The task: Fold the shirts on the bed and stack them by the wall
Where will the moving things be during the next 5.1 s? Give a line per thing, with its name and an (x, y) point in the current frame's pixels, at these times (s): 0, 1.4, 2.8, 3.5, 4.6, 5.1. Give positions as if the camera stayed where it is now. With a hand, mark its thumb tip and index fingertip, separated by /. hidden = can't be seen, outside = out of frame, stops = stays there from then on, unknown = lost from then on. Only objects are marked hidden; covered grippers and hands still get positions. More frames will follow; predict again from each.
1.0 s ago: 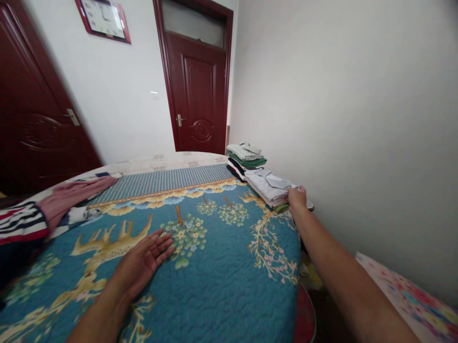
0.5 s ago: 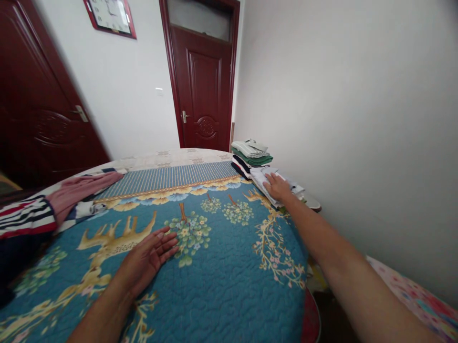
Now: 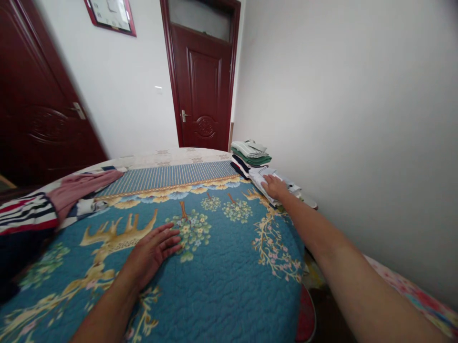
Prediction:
navy shirt with red and white stripes: (26, 227) outside hidden (207, 228) (185, 252) (179, 242)
pink shirt: (79, 188) (79, 188) (79, 188) (20, 243) (12, 249) (12, 249)
left hand: (172, 233)/(173, 225) outside/(23, 262) (119, 244)/(112, 240) (53, 244)/(20, 239) (153, 226)/(150, 242) (137, 224)/(139, 228)
right hand: (263, 184)/(264, 176) (239, 211)/(242, 205) unknown

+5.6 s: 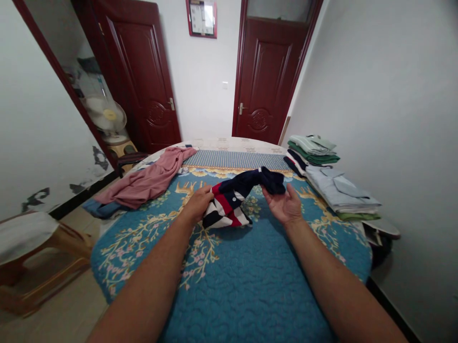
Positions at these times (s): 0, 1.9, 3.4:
navy shirt with red and white stripes: (238, 195) (233, 204) (226, 203)
right hand: (283, 183)/(275, 179) (278, 186)/(281, 183) (237, 215)/(236, 193)

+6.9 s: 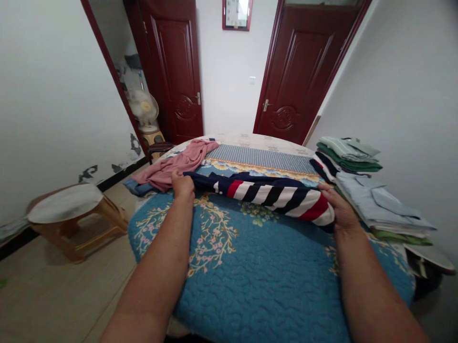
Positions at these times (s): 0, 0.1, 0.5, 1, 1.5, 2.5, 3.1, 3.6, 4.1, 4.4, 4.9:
navy shirt with red and white stripes: (261, 194) (263, 197) (255, 202) (255, 201) (257, 199) (256, 194) (255, 194) (250, 194) (247, 194) (249, 192) (258, 189)
right hand: (320, 192)/(318, 190) (314, 200)/(310, 200) (304, 216)/(299, 216) (307, 216)/(300, 212) (305, 212)/(300, 207) (319, 186)/(317, 182) (312, 194)/(313, 185) (306, 197)/(304, 194) (288, 199)/(291, 205) (299, 191)/(297, 193) (325, 186)/(321, 181)

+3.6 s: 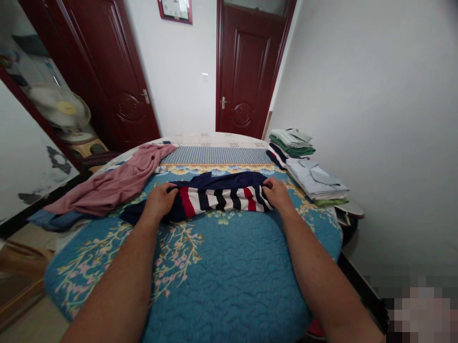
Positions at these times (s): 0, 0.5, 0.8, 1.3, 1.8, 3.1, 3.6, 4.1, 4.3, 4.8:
navy shirt with red and white stripes: (213, 196) (210, 196) (211, 195) (218, 190) (217, 199) (215, 216) (216, 116) (227, 144) (219, 172) (220, 182)
left hand: (178, 189)/(180, 189) (180, 187)/(180, 188) (177, 181)/(176, 182) (165, 175)/(166, 173) (186, 210)/(187, 212) (155, 208)/(160, 212) (155, 44)/(153, 55) unknown
right hand: (265, 187)/(263, 185) (250, 192)/(254, 197) (257, 183)/(257, 185) (276, 175)/(273, 171) (270, 193)/(267, 192) (281, 189)/(280, 187) unknown

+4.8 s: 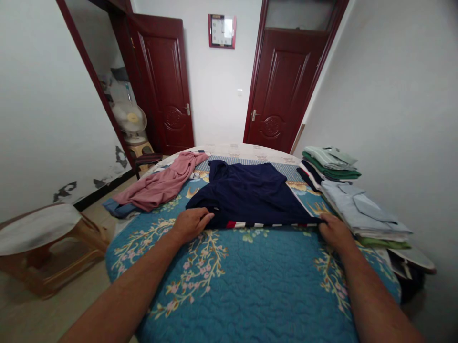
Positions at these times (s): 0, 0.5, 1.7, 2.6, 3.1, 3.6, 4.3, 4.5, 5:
left hand: (212, 214)/(209, 217) (200, 202)/(201, 200) (202, 197)/(196, 201) (195, 191)/(192, 190) (191, 186)/(189, 184) (204, 229)/(207, 230) (187, 238)/(193, 236) (186, 241)/(190, 237) (176, 233)/(194, 221)
right hand: (319, 226)/(316, 223) (309, 223)/(314, 229) (317, 227)/(323, 233) (314, 225)/(317, 232) (312, 217)/(314, 222) (320, 210)/(319, 213) (314, 218)/(313, 219) (314, 218)/(313, 219) (324, 214)/(319, 215)

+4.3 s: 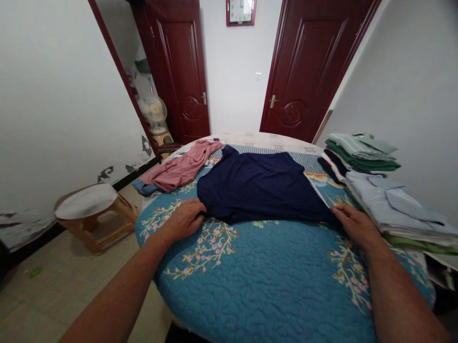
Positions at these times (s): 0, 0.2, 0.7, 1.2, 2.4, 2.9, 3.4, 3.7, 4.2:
navy shirt with red and white stripes: (258, 188) (256, 189) (252, 186) (255, 184) (247, 189) (260, 149) (270, 116) (257, 168) (257, 178)
left hand: (200, 217)/(206, 216) (199, 220)/(203, 217) (190, 213)/(207, 203) (195, 201)/(203, 192) (182, 198)/(188, 199) unknown
right hand: (332, 209)/(330, 211) (332, 210)/(330, 212) (344, 206)/(338, 207) (330, 213)/(325, 210) (353, 224)/(341, 225) unknown

